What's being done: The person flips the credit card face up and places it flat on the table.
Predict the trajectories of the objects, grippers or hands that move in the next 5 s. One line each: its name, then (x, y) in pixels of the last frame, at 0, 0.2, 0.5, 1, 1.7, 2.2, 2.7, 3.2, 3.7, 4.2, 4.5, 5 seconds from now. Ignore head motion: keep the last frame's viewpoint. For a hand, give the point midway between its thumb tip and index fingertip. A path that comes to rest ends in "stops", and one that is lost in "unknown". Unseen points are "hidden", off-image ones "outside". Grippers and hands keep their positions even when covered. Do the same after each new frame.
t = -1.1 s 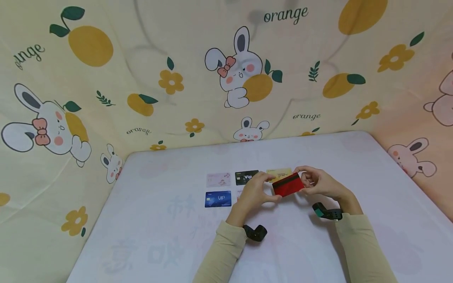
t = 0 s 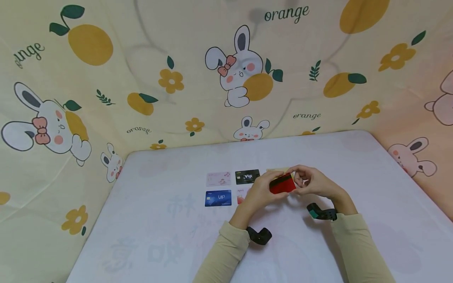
red VIP credit card: (282, 184) (281, 184) (281, 185) (280, 182) (278, 177) (279, 175) stops
left hand: (292, 182) (292, 183) (292, 183) (290, 181) (286, 175) (286, 173) stops
right hand: (295, 183) (294, 184) (294, 184) (293, 180) (288, 181) (282, 187) (280, 189) (281, 188) (282, 189) (284, 186) (286, 185) (288, 185)

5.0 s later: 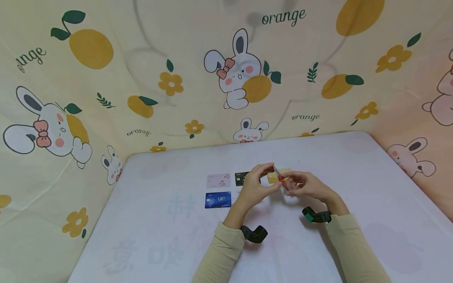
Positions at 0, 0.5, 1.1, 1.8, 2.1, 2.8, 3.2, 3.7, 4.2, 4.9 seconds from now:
red VIP credit card: (281, 178) (282, 178) (284, 178) (285, 180) (287, 183) (286, 187) (286, 189) (286, 190) stops
left hand: (282, 173) (281, 174) (280, 176) (279, 180) (281, 183) (280, 189) (279, 191) stops
right hand: (288, 186) (291, 183) (294, 182) (298, 182) (300, 184) (301, 187) (301, 189) stops

